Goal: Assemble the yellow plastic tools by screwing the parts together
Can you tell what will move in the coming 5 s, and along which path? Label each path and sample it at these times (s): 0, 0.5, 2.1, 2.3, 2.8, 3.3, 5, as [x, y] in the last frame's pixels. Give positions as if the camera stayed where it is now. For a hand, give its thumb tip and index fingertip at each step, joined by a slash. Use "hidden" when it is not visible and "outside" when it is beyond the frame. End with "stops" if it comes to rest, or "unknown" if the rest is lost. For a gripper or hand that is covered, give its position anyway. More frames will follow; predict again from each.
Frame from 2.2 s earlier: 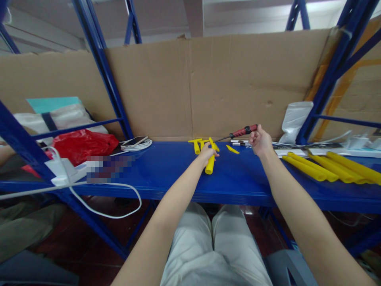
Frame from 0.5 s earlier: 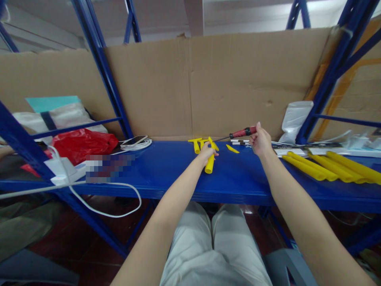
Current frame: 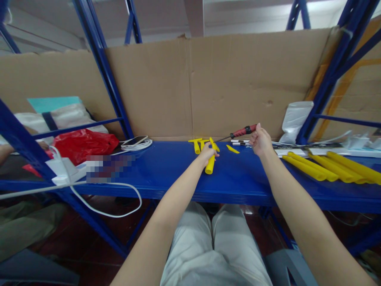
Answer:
red and black screwdriver: [239, 133] [240, 134] [220, 155] [220, 157] [224, 157] [222, 156] [233, 158]
left hand: [217, 155]/[211, 142] [217, 155]/[212, 142] [211, 152]/[211, 141] [212, 154]/[212, 141] [215, 157]/[217, 145] [216, 156]/[218, 144] [219, 155]/[217, 149]
right hand: [257, 119]/[258, 132] [256, 120]/[258, 132] [228, 150]/[230, 154] [227, 152]/[228, 157] [232, 153]/[235, 158] [224, 160]/[227, 159] [243, 142]/[247, 143]

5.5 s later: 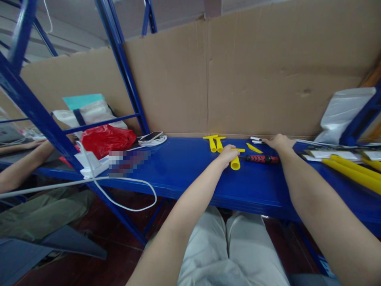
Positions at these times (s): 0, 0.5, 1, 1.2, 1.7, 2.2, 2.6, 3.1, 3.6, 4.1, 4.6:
yellow plastic scraper: [235, 159] [234, 159] [233, 159] [231, 155] [218, 145] [213, 144] [216, 144] [237, 145] [246, 158] [251, 157] [252, 158]
black and white card sleeve: [263, 135] [264, 131] [266, 127] [265, 126] [245, 135] [239, 141] [233, 141] [236, 137] [239, 136] [237, 136] [236, 142]
left hand: [239, 154]/[237, 146] [238, 154]/[236, 146] [236, 154]/[231, 141] [237, 152]/[229, 140] [216, 136]/[213, 134] [208, 138]/[200, 138] [212, 138]/[207, 137] [222, 136]/[222, 133] [232, 134]/[236, 132] [231, 136]/[229, 136] [229, 142]/[228, 135]

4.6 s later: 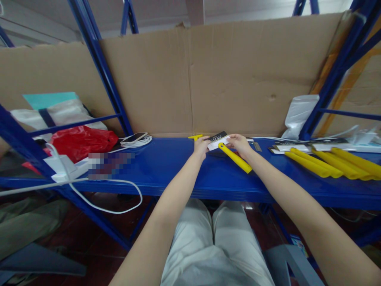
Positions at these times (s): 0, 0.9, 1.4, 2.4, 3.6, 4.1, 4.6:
yellow plastic scraper: [232, 155] [225, 150] [225, 149] [281, 142] [318, 156] [321, 157] [321, 157]
black and white card sleeve: [217, 141] [214, 140] [212, 137] [280, 121] [299, 145] [302, 144] [305, 144]
left hand: [211, 141]/[210, 135] [206, 140]/[204, 134] [207, 138]/[206, 135] [216, 145]/[221, 144] [216, 146]/[222, 145] [216, 147]/[222, 147] [208, 148]/[207, 145]
right hand: [226, 139]/[226, 137] [221, 149]/[214, 147] [221, 148]/[212, 145] [274, 135]/[272, 127] [307, 151]/[299, 150] [296, 147]/[292, 147] [253, 141]/[252, 142]

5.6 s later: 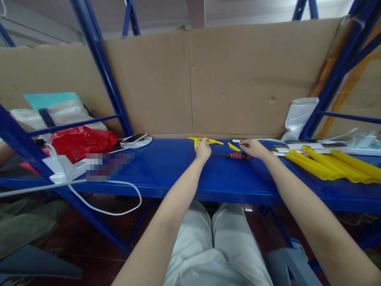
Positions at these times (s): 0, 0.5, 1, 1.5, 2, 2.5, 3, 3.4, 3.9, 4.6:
yellow plastic scraper: [210, 142] [213, 137] [227, 132] [230, 139] [224, 144] [219, 145] [212, 149] stops
left hand: [205, 145]/[210, 142] [206, 141]/[210, 137] [215, 137]/[215, 134] [224, 147]/[222, 142] [222, 152]/[222, 147] stops
right hand: [241, 146]/[236, 146] [240, 146]/[236, 144] [245, 131]/[241, 133] [247, 133]/[242, 133] [235, 139]/[234, 136] [229, 143]/[227, 139] [227, 145]/[223, 143] [237, 140]/[232, 141] [259, 146]/[264, 146] [253, 147]/[264, 148]

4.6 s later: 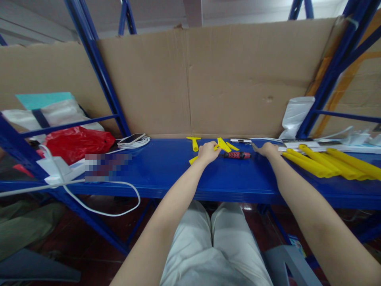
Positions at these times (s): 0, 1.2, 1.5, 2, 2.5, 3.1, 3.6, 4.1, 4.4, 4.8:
thin metal scraper blade: [255, 147] [247, 139] [244, 137] [225, 143] stops
left hand: [219, 148]/[217, 146] [220, 149]/[218, 147] [220, 149]/[218, 146] [220, 149]/[218, 147] [220, 149]/[218, 146] [220, 148]/[218, 145] [220, 148]/[218, 145] [221, 148]/[220, 143] [220, 148]/[223, 140] [220, 148]/[224, 141]

